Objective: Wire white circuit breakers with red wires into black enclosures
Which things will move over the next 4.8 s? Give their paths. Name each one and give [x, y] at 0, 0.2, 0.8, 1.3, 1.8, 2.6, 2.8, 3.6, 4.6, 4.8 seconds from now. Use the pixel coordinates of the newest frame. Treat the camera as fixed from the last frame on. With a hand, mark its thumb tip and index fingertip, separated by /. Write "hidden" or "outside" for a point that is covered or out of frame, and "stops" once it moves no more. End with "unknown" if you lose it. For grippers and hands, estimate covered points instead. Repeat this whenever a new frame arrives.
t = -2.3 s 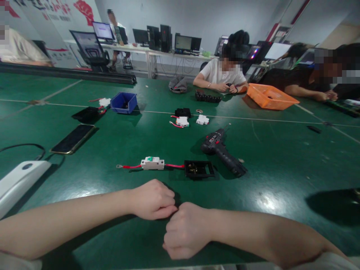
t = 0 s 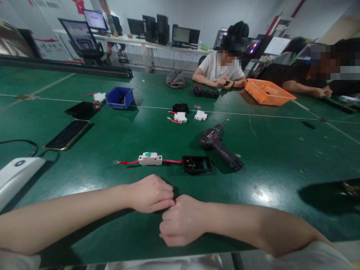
left hand: [174, 204]/[165, 205] [174, 203]/[164, 204] [174, 204]/[164, 205] [174, 203]/[164, 205] [173, 203]/[164, 205] [173, 204]/[163, 205] [173, 204]/[163, 204] [173, 204]/[163, 205] [181, 174]/[186, 162] [182, 176]/[187, 162]

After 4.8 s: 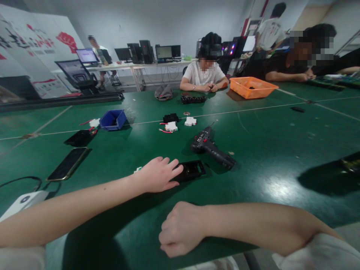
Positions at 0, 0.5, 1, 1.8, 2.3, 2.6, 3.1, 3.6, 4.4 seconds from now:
black enclosure with brass terminals: [190, 170] [191, 170] [189, 168] [178, 161] [146, 145] [130, 142] [123, 142] [121, 143] [121, 140]
wired white breaker with green switch: [139, 171] [143, 171] [141, 172] [130, 171] [116, 178] [109, 183] [112, 181] [112, 182] hidden
left hand: [177, 183]/[180, 169] [180, 182]/[180, 169] [178, 178]/[179, 166] [169, 171]/[168, 161] [143, 153]/[136, 152] [128, 150]/[121, 151] [122, 148]/[118, 151] [123, 149]/[118, 140] [126, 152]/[125, 138]
right hand: [162, 249]/[171, 241] [162, 249]/[171, 241] [162, 248]/[172, 241] [162, 248]/[171, 242] [162, 248]/[173, 241] [162, 249]/[174, 241] [162, 249]/[175, 240] [176, 172]/[177, 171] [188, 142]/[190, 137]

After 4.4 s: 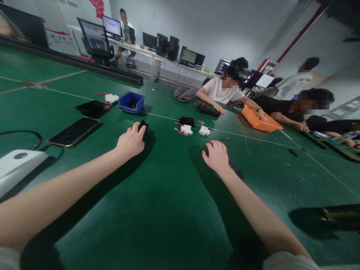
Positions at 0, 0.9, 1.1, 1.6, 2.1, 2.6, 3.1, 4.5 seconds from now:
red wire with ring terminal: [181, 133] [180, 134] [180, 144] [178, 186] [181, 189] stops
white circuit breaker: [186, 130] [186, 130] [186, 130] [186, 130] [187, 130] [181, 151] [181, 166] [178, 168]
left hand: [143, 140]/[145, 125] [141, 138]/[145, 125] [141, 138]/[145, 124] [137, 135]/[138, 120] [137, 137]/[136, 122] [137, 139]/[139, 123] [138, 139]/[140, 123] [137, 135]/[141, 124]
right hand: [204, 150]/[206, 146] [183, 137]/[183, 138] [185, 147]/[185, 149] [182, 187]/[183, 184] [178, 135]/[182, 128] [178, 168]/[176, 155] [183, 163]/[179, 158] [178, 130]/[178, 131]

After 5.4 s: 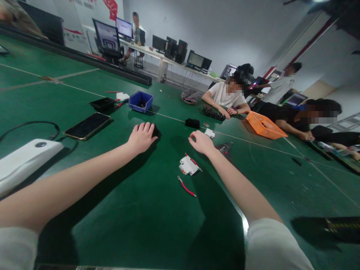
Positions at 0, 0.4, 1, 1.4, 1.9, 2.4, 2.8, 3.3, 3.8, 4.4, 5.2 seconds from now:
black enclosure with brass terminals: [154, 132] [148, 132] [140, 132] [134, 132] [134, 137] [135, 137] [134, 136] [133, 136] hidden hidden hidden
black plastic enclosure: [192, 123] [190, 123] [190, 129] [191, 131] [191, 164] stops
left hand: [157, 136]/[154, 124] [158, 136]/[154, 126] [159, 139]/[153, 131] [157, 139]/[155, 134] [159, 142]/[156, 138] [165, 146]/[158, 139] [162, 142]/[157, 139] [156, 139]/[156, 138] [160, 141]/[157, 139] [161, 144]/[157, 141] [160, 143]/[154, 143]
right hand: [189, 138]/[191, 139] [192, 126]/[193, 120] [189, 133]/[194, 128] [192, 136]/[195, 130] [194, 171]/[194, 158] [187, 134]/[189, 131] [186, 133]/[184, 133] [197, 155]/[193, 156] [206, 165]/[202, 165] stops

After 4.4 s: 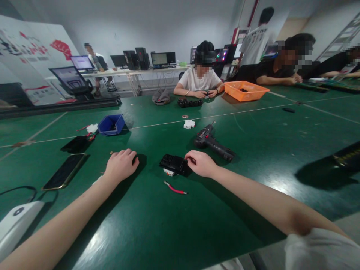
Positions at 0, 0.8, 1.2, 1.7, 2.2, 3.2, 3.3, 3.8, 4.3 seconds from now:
left hand: [139, 158]/[136, 156] [136, 157]/[133, 160] [136, 157]/[132, 159] [137, 154]/[132, 153] [108, 188]/[108, 180] [99, 199]/[110, 179] [101, 198]/[111, 178] [109, 192]/[113, 176] [112, 179]/[113, 160]

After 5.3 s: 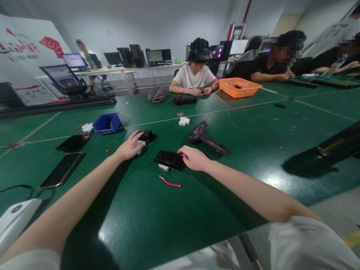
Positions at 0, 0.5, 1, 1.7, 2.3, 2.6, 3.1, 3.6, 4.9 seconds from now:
black enclosure with brass terminals: [145, 136] [168, 121] stops
wired white breaker with green switch: [138, 147] [165, 129] [166, 127] stops
red wire with ring terminal: [170, 184] [170, 184] [170, 184] [170, 184] [170, 184] [170, 184] [170, 184] [170, 184] [183, 204]
white circuit breaker: [164, 167] [164, 167] [164, 167] [164, 167] [164, 167] [164, 167] [164, 167] [167, 161] [177, 190]
short red wire: hidden hidden hidden hidden hidden hidden [175, 156] [175, 156] [183, 179]
black plastic enclosure: [168, 158] [168, 158] [168, 158] [168, 158] [168, 158] [168, 159] [172, 147] [174, 144] [176, 147]
left hand: [144, 144]/[143, 133] [168, 126]/[167, 119] [166, 123]/[167, 116] [118, 147]/[118, 144] [152, 136]/[154, 132] [151, 163]/[153, 152] [156, 167]/[157, 147] [165, 175]/[166, 152] [171, 208]/[178, 179]
right hand: [184, 155]/[178, 155] [184, 156]/[178, 156] [184, 156]/[178, 156] [183, 157]/[178, 156] [183, 156]/[178, 156] [180, 166]/[175, 153] [179, 148]/[179, 146] [181, 144]/[181, 144] [184, 143]/[181, 145]

